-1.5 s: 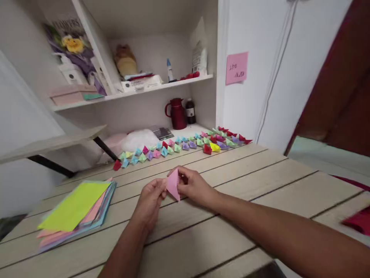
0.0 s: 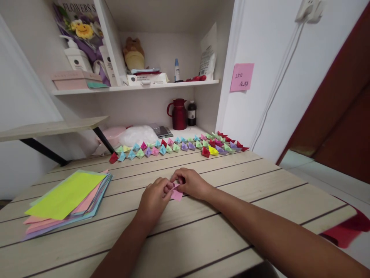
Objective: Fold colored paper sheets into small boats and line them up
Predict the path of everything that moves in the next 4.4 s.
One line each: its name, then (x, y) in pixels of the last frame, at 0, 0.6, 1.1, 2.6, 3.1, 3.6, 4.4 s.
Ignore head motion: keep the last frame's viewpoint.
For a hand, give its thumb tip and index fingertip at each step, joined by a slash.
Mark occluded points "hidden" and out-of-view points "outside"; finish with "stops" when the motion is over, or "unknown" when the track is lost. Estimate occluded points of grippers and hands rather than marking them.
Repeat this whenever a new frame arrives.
left hand: (170, 192)/(172, 192) (170, 197)/(173, 198) (178, 198)/(178, 198) (173, 197)/(177, 190) (177, 193)/(178, 189) (174, 189)/(178, 191) (170, 187)/(167, 192)
right hand: (179, 189)/(173, 184) (185, 199)/(180, 193) (184, 197)/(179, 192) (188, 193)/(181, 188) (186, 195)/(182, 190) (183, 187)/(182, 187) (177, 188)/(182, 186)

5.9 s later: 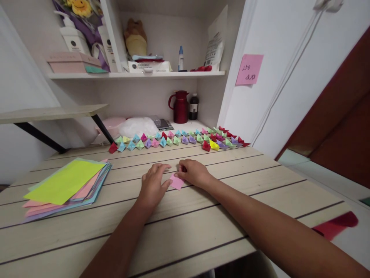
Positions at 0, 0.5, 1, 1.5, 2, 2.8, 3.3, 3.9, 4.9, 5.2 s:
folded pink origami paper: (176, 181) (176, 182) (178, 184) (178, 186) (178, 186) (179, 192) (176, 187) (171, 167) (175, 182) (177, 182)
left hand: (169, 181)/(172, 171) (169, 180)/(172, 178) (170, 181)/(172, 178) (170, 182)/(171, 179) (171, 181)/(172, 175) (178, 191)/(175, 187) (177, 186)/(174, 178) (168, 171)/(169, 172) (167, 184)/(173, 183) (170, 186)/(173, 186)
right hand: (176, 175)/(181, 174) (177, 176)/(173, 170) (179, 180)/(178, 174) (180, 181)/(182, 179) (180, 179)/(183, 176) (181, 188)/(183, 186) (178, 185)/(178, 182) (172, 169)/(176, 168) (181, 180)/(174, 180) (186, 185)/(175, 175)

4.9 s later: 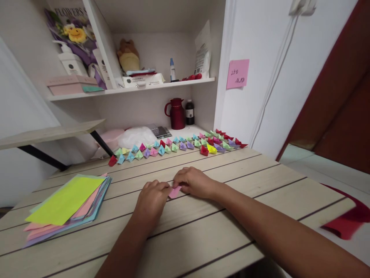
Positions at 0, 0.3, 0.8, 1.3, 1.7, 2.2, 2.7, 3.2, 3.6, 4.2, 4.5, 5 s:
left hand: (167, 195)/(173, 193) (170, 197)/(173, 196) (170, 199)/(175, 199) (172, 194)/(174, 199) (173, 190)/(171, 197) (173, 189)/(168, 195) (165, 187)/(160, 194) (171, 193)/(173, 194) (172, 194)/(174, 194) (174, 195)/(172, 192) (175, 197)/(172, 190) (174, 195)/(174, 187)
right hand: (181, 189)/(174, 189) (185, 194)/(174, 185) (189, 196)/(180, 194) (185, 197)/(181, 194) (180, 192)/(182, 192) (180, 192)/(183, 191) (180, 192)/(175, 189) (180, 192)/(175, 190) (183, 194)/(176, 190) (184, 191)/(177, 182) (180, 194)/(177, 184) (182, 194)/(175, 185)

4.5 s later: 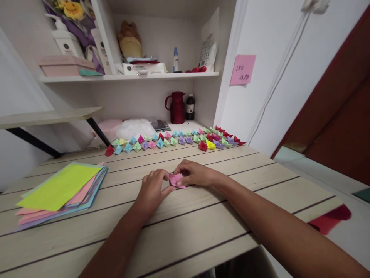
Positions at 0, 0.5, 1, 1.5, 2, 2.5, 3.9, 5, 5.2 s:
folded pink origami paper: (176, 181) (177, 183) (178, 183) (180, 182) (175, 178) (175, 180) (171, 176) (169, 167) (169, 166)
left hand: (172, 188)/(170, 182) (171, 187)/(172, 179) (172, 186)/(174, 188) (172, 185)/(174, 187) (171, 177)/(167, 173) (174, 177)/(171, 183) (168, 171)/(170, 178) (174, 174)/(172, 178) (169, 171)/(170, 177)
right hand: (177, 186)/(175, 177) (179, 186)/(172, 177) (181, 180)/(171, 172) (178, 179)/(181, 182) (175, 179)/(178, 179) (172, 170)/(181, 180) (173, 181)/(163, 167) (168, 168)/(172, 174) (169, 167)/(175, 174)

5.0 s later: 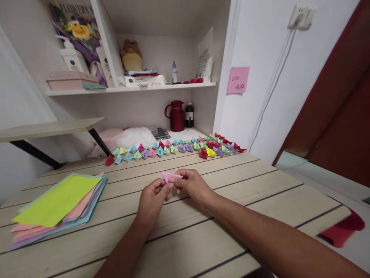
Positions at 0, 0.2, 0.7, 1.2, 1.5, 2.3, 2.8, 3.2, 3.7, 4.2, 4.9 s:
folded pink origami paper: (170, 178) (170, 176) (167, 175) (178, 180) (177, 181) (168, 185) (169, 186) (170, 187) (170, 185) (175, 177) (175, 178)
left hand: (175, 184)/(173, 189) (171, 181)/(171, 188) (167, 180)/(168, 183) (175, 186)/(176, 190) (174, 182)/(172, 184) (166, 179)/(167, 194) (169, 179)/(175, 180) (169, 181)/(173, 188) (169, 179)/(174, 187) (169, 169)/(174, 171) (175, 176)/(173, 172)
right hand: (169, 179)/(173, 185) (171, 177)/(176, 184) (168, 200)/(166, 184) (174, 183)/(182, 185) (174, 179)/(180, 183) (173, 181)/(164, 179) (170, 189)/(162, 181) (171, 193)/(162, 183) (169, 185)/(162, 180) (180, 175)/(168, 172) (179, 176)/(172, 164)

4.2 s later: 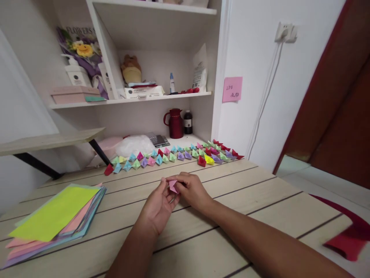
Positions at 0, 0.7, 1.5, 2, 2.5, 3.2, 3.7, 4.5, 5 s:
folded pink origami paper: (173, 186) (173, 187) (170, 185) (170, 183) (168, 185) (171, 186) (172, 177) (171, 178) (176, 182)
left hand: (167, 179)/(172, 180) (173, 186)/(171, 181) (170, 183)/(166, 178) (165, 177)/(166, 174) (167, 179)/(165, 179) (172, 180)/(172, 189) (168, 176)/(169, 172) (170, 181)/(172, 184) (175, 184)/(176, 189)
right hand: (178, 185)/(166, 182) (177, 185)/(170, 173) (170, 187)/(176, 189) (171, 184)/(180, 190) (170, 185)/(177, 191) (169, 189)/(175, 201) (172, 179)/(172, 192) (171, 186)/(173, 176) (176, 180)/(180, 184)

